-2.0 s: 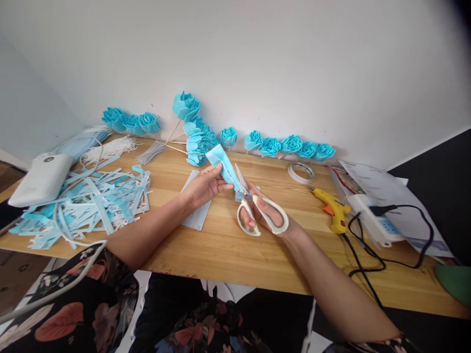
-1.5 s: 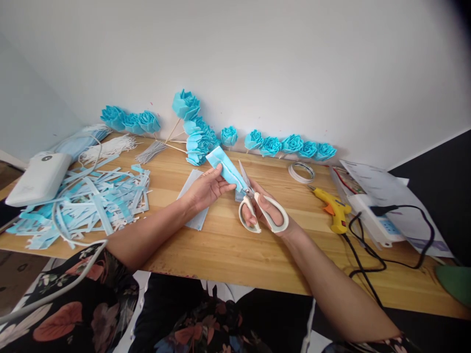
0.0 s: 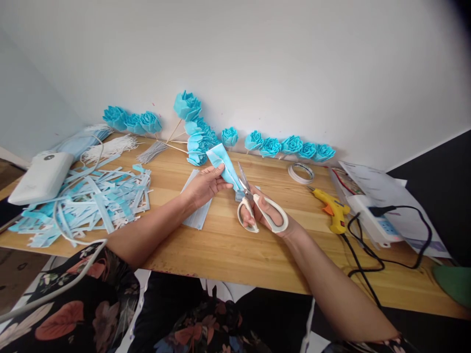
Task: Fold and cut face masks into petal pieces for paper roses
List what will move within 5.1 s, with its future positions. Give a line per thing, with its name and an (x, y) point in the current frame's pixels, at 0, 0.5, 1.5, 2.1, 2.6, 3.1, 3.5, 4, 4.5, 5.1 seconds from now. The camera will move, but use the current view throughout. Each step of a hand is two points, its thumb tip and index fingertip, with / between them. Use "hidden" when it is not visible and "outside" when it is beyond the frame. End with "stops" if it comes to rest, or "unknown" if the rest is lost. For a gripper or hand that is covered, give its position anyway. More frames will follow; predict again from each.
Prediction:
blue face mask piece: (224, 165) (223, 165) (229, 171) (229, 172) (230, 173) (227, 172) (228, 173) (231, 176) stops
left hand: (226, 164)/(229, 170) (226, 164)/(228, 170) (234, 172)/(236, 179) (234, 172)/(235, 179) (232, 171)/(233, 176) (227, 166)/(229, 171) (229, 167)/(232, 173) (233, 171)/(235, 177) stops
right hand: (257, 196)/(236, 187) (258, 198)/(236, 184) (259, 198)/(236, 181) (256, 196)/(240, 178) (254, 196)/(239, 178) (257, 196)/(235, 183) (258, 196)/(235, 185) (257, 196)/(236, 184) (256, 196)/(236, 185) (257, 194)/(240, 179)

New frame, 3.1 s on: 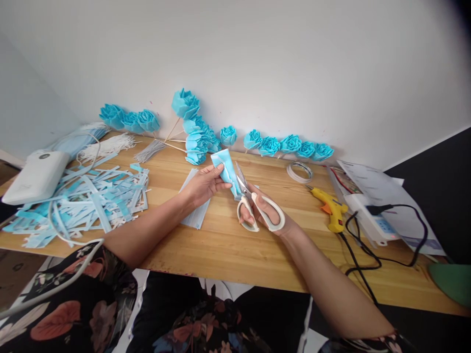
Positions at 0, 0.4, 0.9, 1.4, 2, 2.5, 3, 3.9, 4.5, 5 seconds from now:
blue face mask piece: (226, 171) (227, 172) (230, 175) (232, 177) (232, 176) (231, 177) (230, 177) (227, 176) (232, 180) (233, 181)
left hand: (226, 165)/(228, 170) (228, 166)/(230, 172) (231, 170)/(233, 176) (233, 172)/(235, 179) (232, 171)/(235, 178) (232, 170)/(235, 178) (232, 170)/(235, 178) (231, 170)/(234, 177) (235, 175)/(238, 182) (237, 176)/(239, 184)

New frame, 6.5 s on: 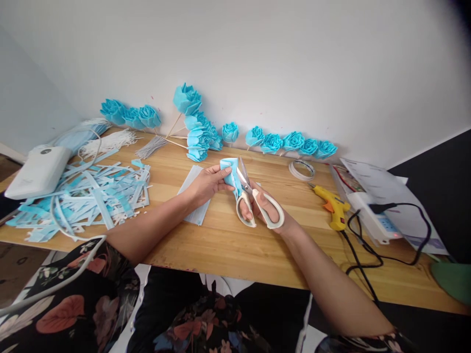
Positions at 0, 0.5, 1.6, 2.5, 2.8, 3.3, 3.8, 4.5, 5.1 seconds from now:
white-handled scissors: (252, 196) (253, 195) (255, 194) (257, 194) (267, 187) (274, 183) (272, 187) (298, 194) (298, 194)
blue face mask piece: (232, 175) (234, 178) (236, 180) (238, 183) (237, 184) (228, 181) (226, 182) (242, 174) (238, 172)
left hand: (234, 169)/(235, 173) (238, 173)/(239, 178) (241, 177)/(243, 182) (243, 181)/(244, 185) (240, 176)/(240, 183) (229, 161)/(229, 171) (227, 158)/(236, 173) (226, 157)/(241, 169) (231, 166)/(236, 164)
right hand: (258, 193)/(236, 181) (259, 192)/(236, 183) (260, 189)/(239, 181) (264, 189)/(240, 179) (268, 185)/(256, 171) (275, 186)/(271, 177) (269, 176)/(270, 166) (259, 165)/(259, 171) (255, 170)/(254, 164)

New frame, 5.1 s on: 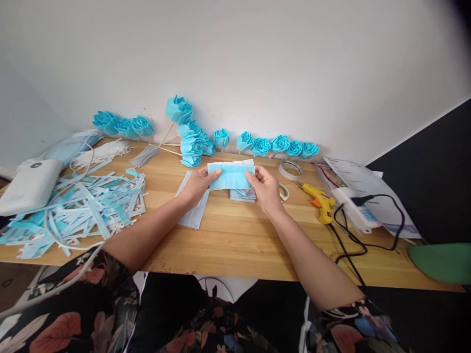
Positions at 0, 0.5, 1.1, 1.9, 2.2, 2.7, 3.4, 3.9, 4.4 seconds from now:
blue face mask piece: (231, 176) (236, 178) (239, 177) (239, 178) (240, 178) (239, 190) (228, 180) (227, 181) (220, 179)
left hand: (224, 170)/(228, 168) (224, 171)/(227, 174) (226, 173)/(222, 179) (224, 169)/(223, 177) (224, 168)/(228, 174) (230, 176)/(232, 169) (227, 173)/(226, 176) (229, 173)/(229, 177) (220, 168)/(221, 169)
right hand: (246, 173)/(245, 167) (255, 167)/(257, 181) (258, 166)/(256, 173) (258, 166)/(257, 176) (257, 166)/(256, 176) (244, 176)/(247, 185) (250, 174)/(244, 188) (244, 174)/(244, 182) (267, 163)/(264, 166)

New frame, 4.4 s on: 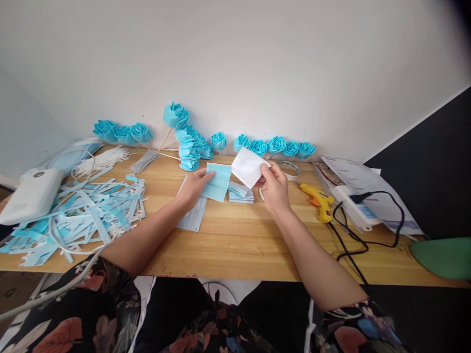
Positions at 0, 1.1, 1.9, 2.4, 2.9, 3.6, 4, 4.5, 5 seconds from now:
blue face mask piece: (218, 181) (236, 183) (221, 179) (230, 182) (231, 185) (231, 187) (230, 186) (230, 186) (225, 186)
left hand: (218, 171)/(219, 171) (236, 188)/(238, 188) (224, 176)/(227, 182) (221, 173)/(227, 174) (232, 184)/(232, 178) (229, 181)/(229, 185) (229, 178)/(228, 183) (229, 179)/(226, 186) (233, 188)/(235, 178)
right hand: (263, 164)/(260, 167) (250, 171)/(249, 173) (234, 189)/(226, 184) (242, 178)/(239, 180) (241, 179)/(239, 171) (238, 181)/(237, 168) (239, 181)/(237, 168) (238, 181)/(236, 169) (235, 184)/(231, 172)

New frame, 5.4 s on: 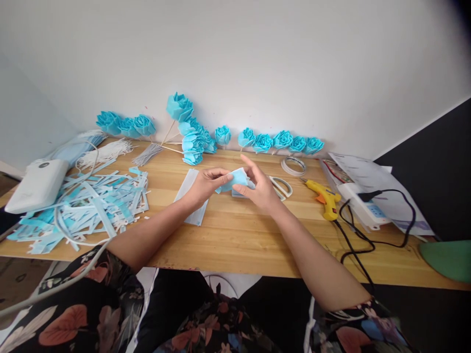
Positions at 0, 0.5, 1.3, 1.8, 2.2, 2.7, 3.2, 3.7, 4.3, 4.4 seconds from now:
right hand: (233, 185)/(238, 157) (240, 180)/(241, 158) (237, 184)/(238, 177) (236, 183)/(247, 187) (240, 180)/(243, 155) (240, 180)/(236, 169) (236, 183)/(238, 173) (243, 174)/(245, 178) stops

